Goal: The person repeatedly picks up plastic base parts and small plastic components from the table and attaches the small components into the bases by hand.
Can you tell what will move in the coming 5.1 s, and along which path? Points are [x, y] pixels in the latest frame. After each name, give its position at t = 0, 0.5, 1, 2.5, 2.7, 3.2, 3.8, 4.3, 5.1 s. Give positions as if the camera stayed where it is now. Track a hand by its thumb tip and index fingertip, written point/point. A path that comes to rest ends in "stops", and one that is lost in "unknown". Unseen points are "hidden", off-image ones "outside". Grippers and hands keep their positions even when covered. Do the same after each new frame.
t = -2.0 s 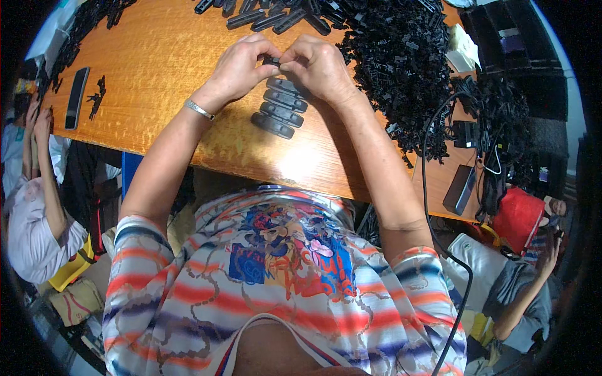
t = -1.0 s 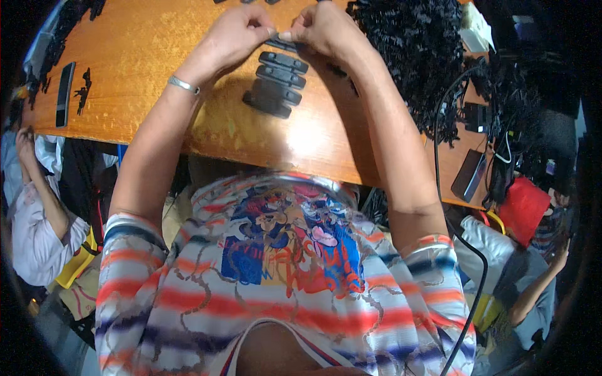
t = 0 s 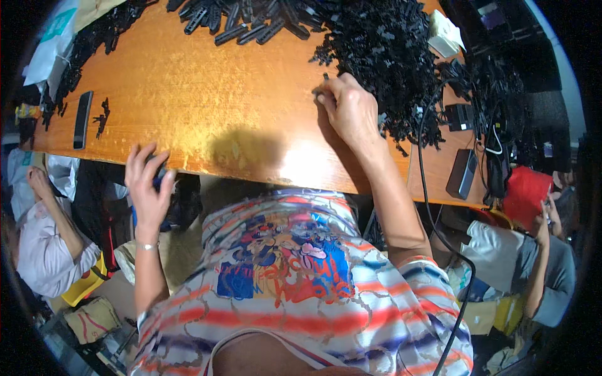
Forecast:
black plastic base: [252, 35] [250, 33] [262, 52] [287, 81] [287, 95] [274, 83] [266, 97] hidden hidden
small black plastic component: [317, 92] [307, 94] [286, 108] [297, 78] [288, 82] [284, 81] hidden hidden hidden
black plastic base: [271, 31] [271, 31] [271, 31] [271, 31] [271, 31] [271, 31] [271, 31] [271, 31] [278, 50]
left hand: [167, 170]/[163, 155] [244, 39]/[242, 35] [256, 61]/[249, 54] [278, 83]/[282, 71] [277, 90]/[287, 79] [269, 87]/[272, 70] [270, 104]/[269, 78] [174, 159]/[180, 144] [273, 52]/[276, 41]
right hand: [324, 96]/[327, 94] [314, 101]/[318, 97] [287, 114]/[302, 110] [303, 87]/[308, 81] [295, 85]/[297, 79] [293, 89]/[295, 83] [264, 117]/[274, 103] [322, 111]/[329, 107] [297, 102]/[311, 103]

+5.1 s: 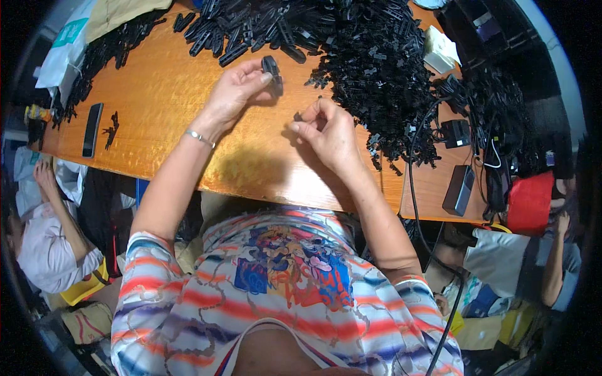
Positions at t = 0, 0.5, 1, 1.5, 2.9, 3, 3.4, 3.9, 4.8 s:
black plastic base: [272, 75] [272, 96] [268, 94] [263, 116] hidden hidden hidden hidden hidden
small black plastic component: [297, 118] [281, 97] [285, 95] [270, 114] hidden hidden hidden hidden hidden
black plastic base: [233, 55] [233, 55] [233, 55] [233, 55] [233, 53] [236, 50] [249, 75] [266, 98] [259, 118]
small black plastic component: hidden hidden hidden hidden [310, 111] [302, 118] [279, 102] [273, 94] [268, 116]
left hand: [270, 75]/[274, 64] [267, 97]/[276, 81] [259, 86]/[274, 78] [266, 93]/[279, 104] [231, 62]/[226, 53] [234, 59]/[229, 50] [242, 74]/[247, 71] [258, 99]/[265, 82] [260, 103]/[270, 108]
right hand: [292, 123]/[305, 124] [287, 103]/[290, 98] [291, 107]/[295, 100] [284, 121]/[283, 116] [315, 109]/[318, 107] [311, 113]/[314, 112] [281, 111]/[293, 108] [278, 103]/[284, 98] [280, 121]/[281, 117]

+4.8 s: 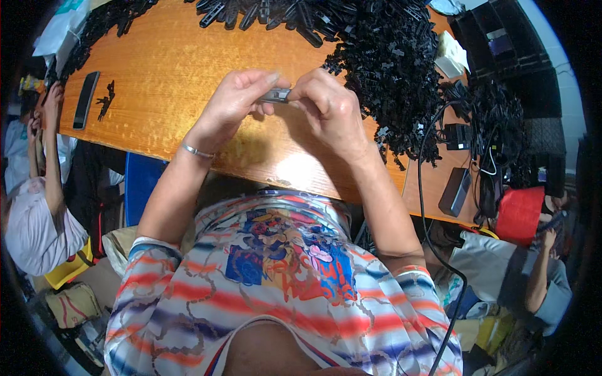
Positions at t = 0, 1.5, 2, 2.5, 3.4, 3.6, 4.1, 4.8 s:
black plastic base: [309, 37] [295, 47] [295, 74] [288, 82] [258, 113] hidden hidden hidden
small black plastic component: hidden [317, 100] [295, 83] [297, 85] hidden hidden hidden hidden
black plastic base: hidden hidden hidden hidden hidden hidden [209, 17] [244, 60]
small black plastic component: hidden hidden hidden hidden hidden hidden [342, 101] [271, 75]
left hand: [274, 81]/[283, 87] [299, 55]/[301, 41] [279, 81]/[286, 65] [289, 93]/[300, 71] [256, 119]/[259, 97] [173, 164]/[177, 152] [208, 27]/[205, 15] [236, 59]/[238, 46]
right hand: [295, 101]/[298, 97] [328, 103]/[329, 100] [305, 90]/[314, 84] [303, 93]/[309, 89] [259, 131]/[267, 118] [289, 135]/[291, 125] [346, 108]/[348, 103] [277, 87]/[283, 84]

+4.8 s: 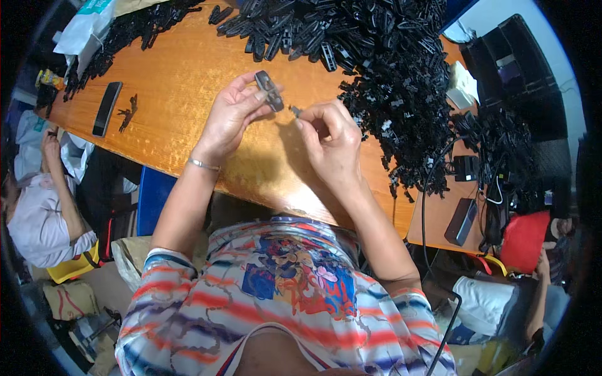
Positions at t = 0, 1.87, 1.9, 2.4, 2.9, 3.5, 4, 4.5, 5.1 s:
black plastic base: [250, 44] [250, 44] [250, 44] [253, 52] [294, 112] [303, 116] [293, 130] hidden hidden
small black plastic component: hidden [333, 136] [334, 138] [305, 136] [302, 112] [309, 119] hidden hidden hidden
left hand: [261, 91]/[263, 77] [246, 70]/[239, 64] [253, 60]/[243, 55] [256, 65]/[256, 70] [286, 117]/[292, 91] [292, 118]/[298, 98] [298, 136]/[299, 118] [174, 190]/[176, 177] [260, 54]/[265, 45]
right hand: [300, 123]/[306, 121] [341, 138]/[342, 137] [340, 138]/[341, 137] [308, 143]/[321, 140] [303, 121]/[315, 119] [313, 129]/[320, 125] [294, 143]/[307, 128] [296, 149]/[310, 144] [311, 132]/[315, 132]

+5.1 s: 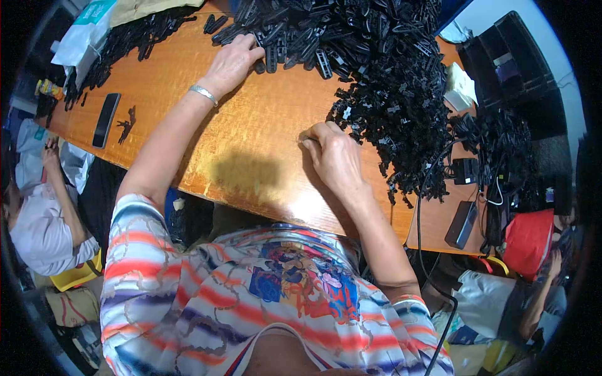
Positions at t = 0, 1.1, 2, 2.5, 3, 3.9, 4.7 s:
black plastic base: [258, 62] [295, 117] hidden hidden hidden hidden hidden
black plastic base: [271, 59] [271, 59] [271, 59] [274, 53] [289, 105] [290, 117] [287, 147]
small black plastic component: hidden hidden [338, 156] [325, 161] [306, 127] [309, 127] hidden
left hand: [256, 62]/[262, 53] [292, 129]/[294, 106] [165, 186]/[165, 181] [279, 59]/[263, 51] [283, 107]/[280, 91] [278, 111]/[291, 103] [293, 144]/[299, 137]
right hand: [308, 141]/[312, 140] [306, 137]/[310, 136] [351, 158]/[352, 157] [330, 165]/[332, 161] [299, 143]/[315, 141] [313, 139]/[317, 136] [301, 154]/[306, 145]

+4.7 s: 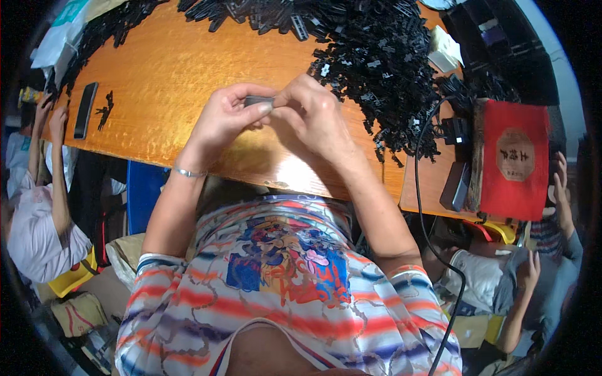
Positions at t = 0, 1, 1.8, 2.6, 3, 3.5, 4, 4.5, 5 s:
bunch of black plastic bases: hidden [206, 2] [219, 51] [230, 52] stops
black plastic base: hidden hidden [234, 81] [234, 86] [258, 87] [265, 98] [262, 123] hidden hidden
small black plastic component: hidden [305, 73] [290, 108] [291, 104] [291, 92] [274, 98] hidden hidden hidden
black plastic base: hidden hidden [247, 60] [247, 60] [247, 60] [247, 60] [247, 60] [247, 60] [261, 62]
left hand: [268, 102]/[275, 96] [217, 19]/outside [222, 71]/[217, 50] [230, 94]/[226, 81] [260, 94]/[258, 84] [274, 108]/[277, 94] [261, 128]/[263, 115] [194, 114]/[195, 104] [256, 65]/[247, 60]
right hand: [277, 111]/[281, 101] [307, 78]/[311, 77] [305, 109]/[304, 104] [301, 109]/[305, 105] [299, 104]/[301, 99] [283, 107]/[284, 101] [265, 136]/[273, 123] [290, 113]/[291, 107] [292, 124]/[291, 119]

